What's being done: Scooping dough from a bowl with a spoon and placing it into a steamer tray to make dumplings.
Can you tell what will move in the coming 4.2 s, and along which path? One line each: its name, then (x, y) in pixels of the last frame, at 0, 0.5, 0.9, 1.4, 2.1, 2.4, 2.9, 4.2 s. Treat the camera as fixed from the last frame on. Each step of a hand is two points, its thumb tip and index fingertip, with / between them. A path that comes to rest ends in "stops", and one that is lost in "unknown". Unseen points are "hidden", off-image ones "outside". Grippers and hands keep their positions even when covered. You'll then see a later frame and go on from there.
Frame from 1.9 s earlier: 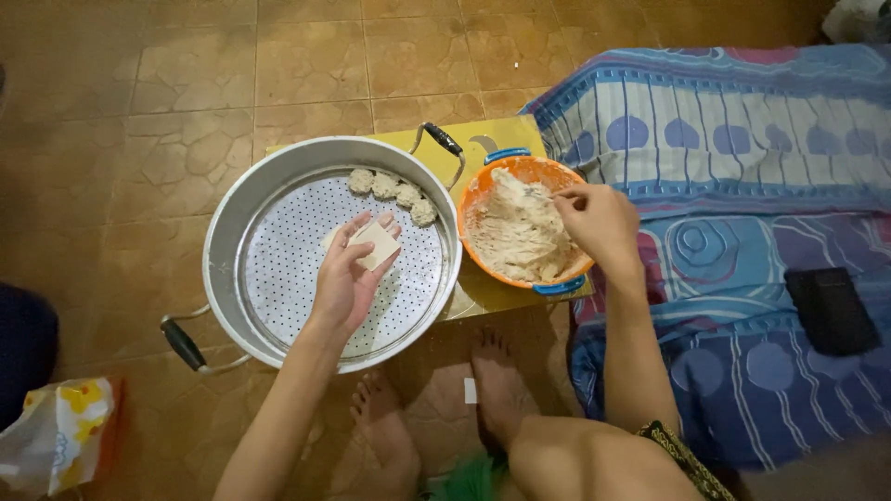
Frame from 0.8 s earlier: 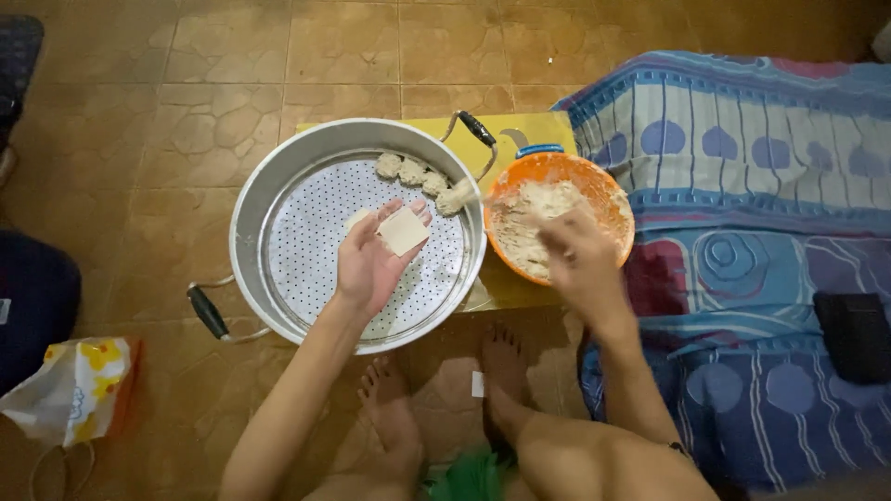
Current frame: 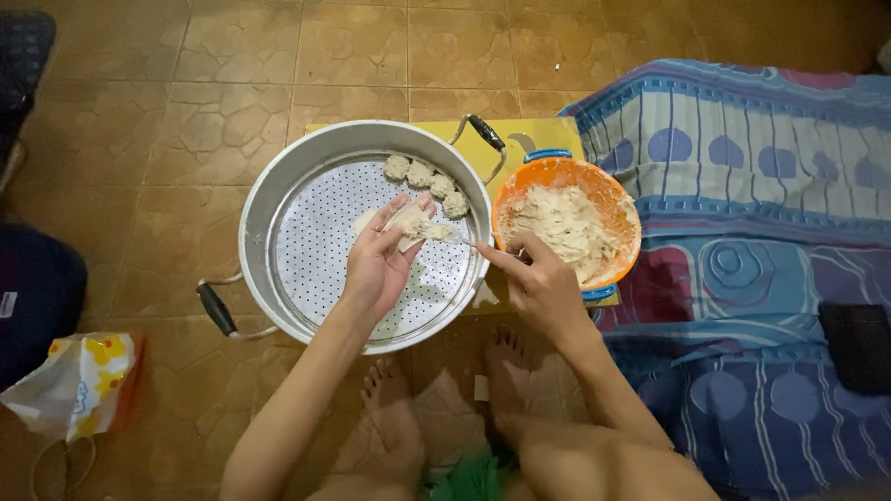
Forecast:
metal fork: (466, 242) (499, 228) (476, 236) (468, 242) (474, 238) (474, 241) (485, 234) (464, 240)
left hand: (398, 227)/(401, 195) (385, 224)/(387, 190) (391, 225)/(392, 189) (388, 224)/(388, 185) (382, 224)/(375, 181) (394, 245)/(390, 186) (398, 231)/(392, 187) (388, 227)/(377, 184)
right hand: (509, 258)/(476, 246) (538, 248)/(512, 234) (517, 252)/(489, 242) (511, 256)/(481, 247) (515, 258)/(494, 251) (512, 257)/(491, 249) (522, 255)/(495, 243) (503, 257)/(481, 247)

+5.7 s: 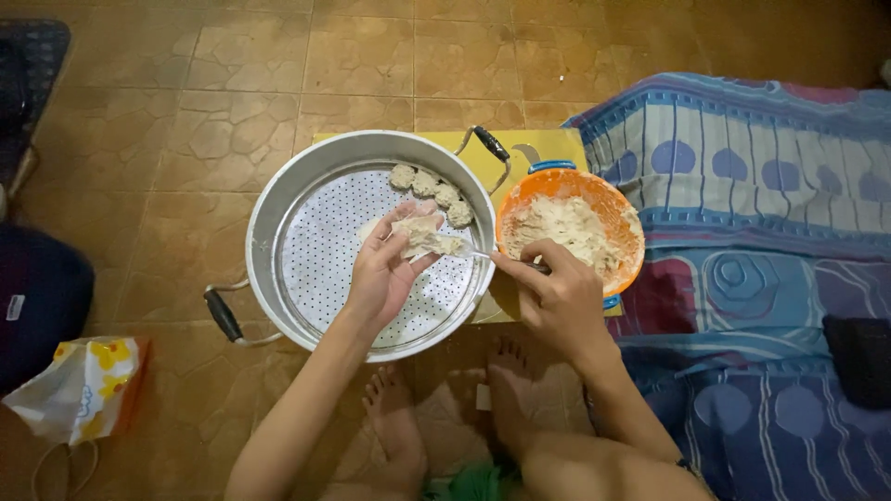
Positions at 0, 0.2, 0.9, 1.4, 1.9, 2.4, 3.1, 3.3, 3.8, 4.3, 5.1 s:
metal fork: (477, 253) (496, 242) (556, 230) (558, 234) (480, 243) (462, 250) (461, 257) (458, 254) (462, 257) (475, 246) (468, 257)
square dumpling wrapper: (415, 235) (407, 231) (409, 243) (408, 239) (411, 239) (399, 232) (392, 229) (391, 229) (393, 225) (398, 227) (397, 236)
left hand: (404, 232)/(409, 202) (397, 232)/(397, 200) (396, 235)/(407, 204) (392, 228)/(399, 195) (399, 233)/(398, 190) (387, 229)/(387, 189) (381, 228)/(374, 186) (381, 229)/(372, 186) (381, 230)/(378, 187) (391, 244)/(384, 186) (375, 224)/(379, 189)
right hand: (523, 270)/(494, 262) (539, 264)/(513, 253) (570, 239)/(563, 238) (573, 246)/(564, 239) (514, 260)/(489, 248) (493, 273)/(473, 254) (494, 280)/(474, 265) (490, 276)/(469, 261) (495, 275)/(476, 265) (509, 268)/(486, 256) (501, 275)/(478, 265)

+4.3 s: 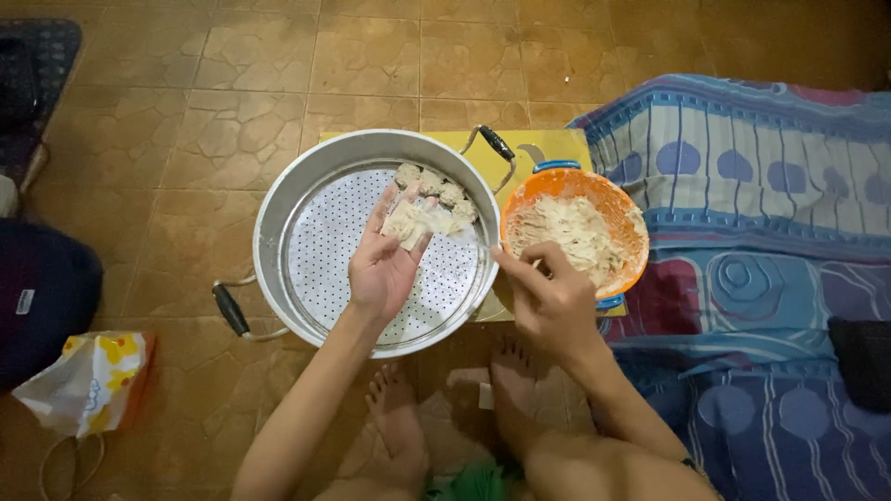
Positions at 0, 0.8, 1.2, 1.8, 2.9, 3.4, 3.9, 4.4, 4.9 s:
metal fork: (482, 242) (474, 253) (477, 251) (464, 257) (467, 244) (478, 239) (474, 243) (488, 248) (593, 240)
left hand: (398, 240)/(391, 184) (382, 221)/(387, 187) (387, 223)/(388, 189) (387, 222)/(396, 191) (394, 225)/(404, 193) (394, 225)/(404, 193) (398, 224)/(408, 194) (394, 225)/(408, 195) (390, 221)/(413, 197)
right hand: (515, 264)/(492, 252) (507, 271)/(484, 261) (511, 268)/(486, 260) (494, 276)/(474, 265) (505, 261)/(479, 255) (519, 255)/(492, 248) (507, 260)/(484, 249) (528, 264)/(506, 260) (609, 247)/(603, 246)

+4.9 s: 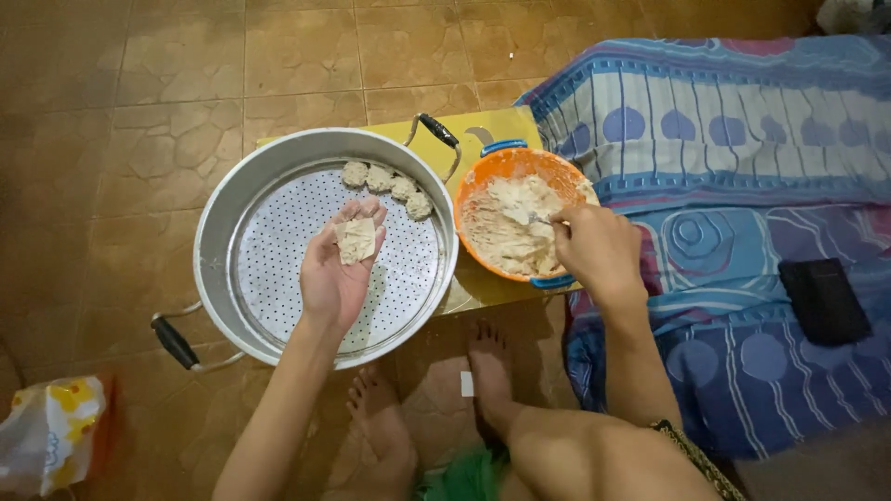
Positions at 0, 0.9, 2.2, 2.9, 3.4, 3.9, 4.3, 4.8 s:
metal fork: (544, 220) (516, 209) (409, 243) (418, 246) (419, 250) (435, 230) (423, 242) (412, 247)
left hand: (331, 228)/(354, 199) (334, 226)/(350, 197) (333, 226)/(349, 195) (329, 228)/(339, 193) stops
right hand: (560, 225)/(555, 225) (527, 218)/(522, 215) (447, 258)/(421, 248) (459, 255)/(435, 251) (455, 261)/(437, 253) (464, 246)/(448, 234) (460, 256)/(441, 248) (449, 263)/(427, 255)

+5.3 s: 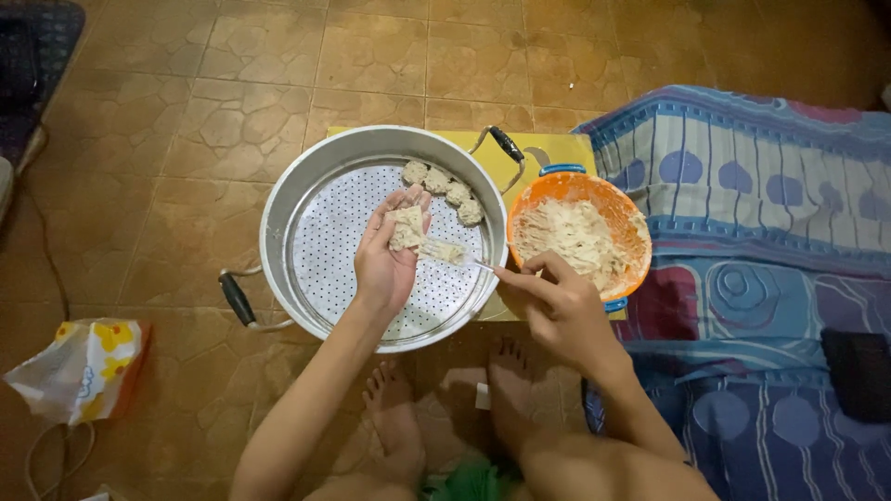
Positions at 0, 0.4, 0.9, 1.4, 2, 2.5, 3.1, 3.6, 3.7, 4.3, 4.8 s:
metal fork: (477, 263) (473, 249) (468, 260) (478, 245) (464, 250) (473, 245) (499, 232) (588, 227) (587, 241) (559, 233) (565, 237)
square dumpling wrapper: (405, 228) (410, 229) (405, 228) (413, 232) (404, 231) (405, 229) (420, 229) (413, 226) (416, 227) stops
left hand: (389, 217)/(400, 189) (392, 218)/(403, 190) (384, 218)/(395, 188) (392, 218)/(402, 193) (385, 217)/(390, 192) (383, 220)/(384, 188) (396, 219)/(415, 199) (400, 221)/(408, 194) (401, 223)/(409, 195) (407, 226)/(420, 199) (404, 232)/(417, 194)
right hand: (525, 285)/(496, 273) (504, 271)/(486, 261) (503, 277)/(481, 268) (523, 264)/(498, 259) (500, 275)/(482, 265) (515, 266)/(491, 257) (538, 248)/(519, 243) (614, 238)/(602, 235) (606, 247)/(597, 247) (569, 239)/(566, 241) (581, 248)/(577, 243)

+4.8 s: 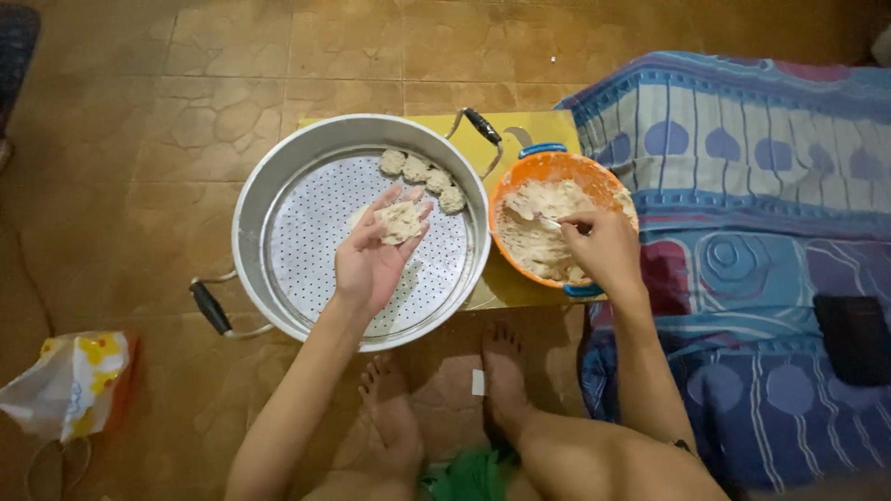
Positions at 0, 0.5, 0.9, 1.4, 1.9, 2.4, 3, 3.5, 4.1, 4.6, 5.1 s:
metal fork: (551, 221) (541, 211) (457, 229) (468, 229) (474, 221) (492, 206) (466, 223) (478, 223) (470, 228) (459, 234) (462, 235)
left hand: (381, 226)/(394, 185) (367, 212)/(395, 185) (373, 210)/(400, 186) (370, 211)/(392, 185) (375, 212)/(392, 186) (370, 211)/(388, 185) (372, 210)/(390, 188) (368, 209)/(386, 187) (364, 211)/(381, 186) (358, 216)/(379, 180) (354, 205)/(374, 181)
right hand: (568, 232)/(564, 226) (562, 227)/(555, 216) (492, 239)/(467, 232) (503, 238)/(483, 236) (510, 231)/(495, 229) (531, 225)/(516, 215) (496, 238)/(477, 228) (513, 238)/(501, 233) (510, 241)/(484, 234) (501, 245)/(478, 243) (501, 245)/(479, 242)

